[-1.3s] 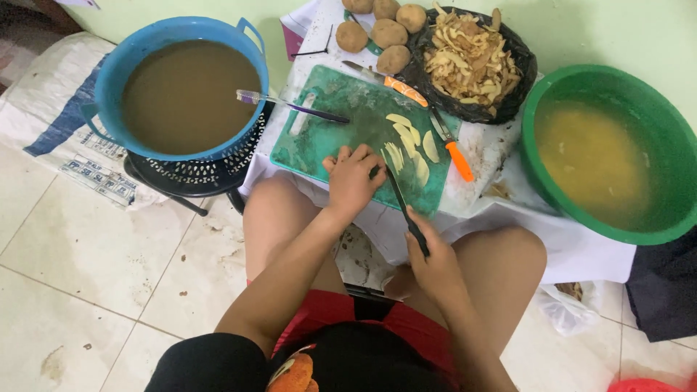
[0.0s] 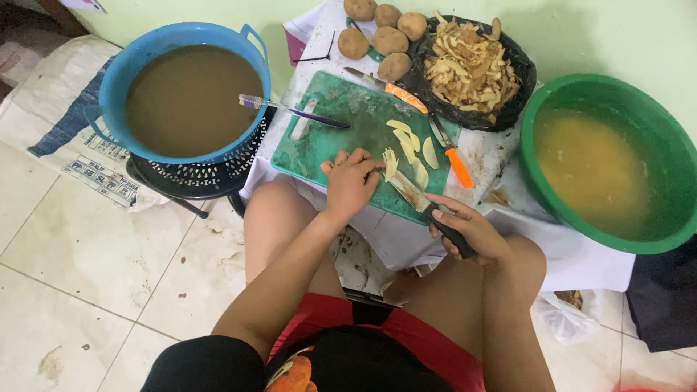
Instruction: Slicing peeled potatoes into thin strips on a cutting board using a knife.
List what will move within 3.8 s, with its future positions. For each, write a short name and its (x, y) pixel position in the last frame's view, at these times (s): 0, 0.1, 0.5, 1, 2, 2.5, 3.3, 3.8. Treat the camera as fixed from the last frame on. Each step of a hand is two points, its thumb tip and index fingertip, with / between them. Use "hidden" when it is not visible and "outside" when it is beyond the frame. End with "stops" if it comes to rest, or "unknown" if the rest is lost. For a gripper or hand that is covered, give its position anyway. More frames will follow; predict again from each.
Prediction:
black-handled kitchen knife: (428, 209) (430, 209) (437, 217) (451, 203) (592, 175) (587, 181) (558, 191) (526, 200)
bunch of thin potato strips: (390, 164) (391, 165) (394, 174) (409, 166) (580, 125) hidden hidden hidden
left hand: (379, 168)/(382, 166) (375, 166)/(385, 159) (375, 162)/(378, 155) (379, 169)/(386, 168) (377, 169)/(376, 150) (379, 167)/(377, 148) (386, 170)/(388, 158) (416, 173)/(420, 165)
right hand: (437, 212)/(427, 198) (441, 213)/(429, 197) (449, 220)/(437, 208) (465, 210)/(454, 192) (610, 177)/(602, 180) (591, 192)/(593, 188) (548, 213)/(560, 196) (522, 215)/(530, 197)

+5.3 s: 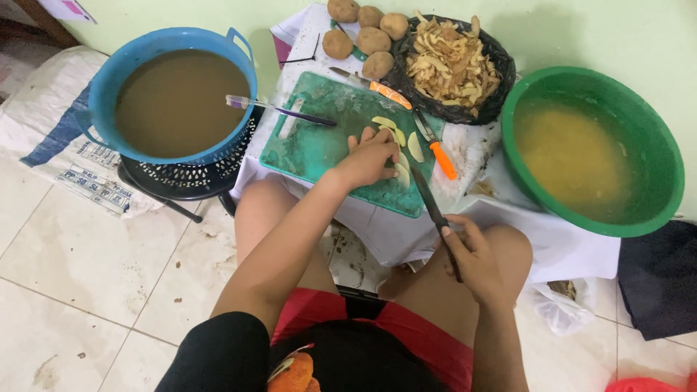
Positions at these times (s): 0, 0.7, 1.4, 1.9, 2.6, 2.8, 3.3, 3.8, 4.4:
black-handled kitchen knife: (435, 213) (415, 216) (414, 211) (391, 185) (385, 184) (386, 182) (379, 183) stops
peeled potato slice: (402, 174) (387, 164) (364, 160) (364, 160) (364, 161) hidden hidden hidden hidden
left hand: (394, 174)/(392, 164) (378, 158)/(382, 149) (351, 164)/(363, 158) (364, 170)/(363, 153) (367, 166)/(360, 159) (367, 168)/(364, 161) (365, 170)/(366, 161) (365, 167)/(365, 160) (363, 162)/(362, 161)
right hand: (447, 230)/(442, 220) (430, 224)/(420, 219) (428, 210)/(424, 206) (398, 204)/(397, 186) (388, 197)/(388, 176) (390, 197)/(389, 171) (384, 199)/(382, 174) (389, 214)/(385, 192) (386, 207)/(383, 185)

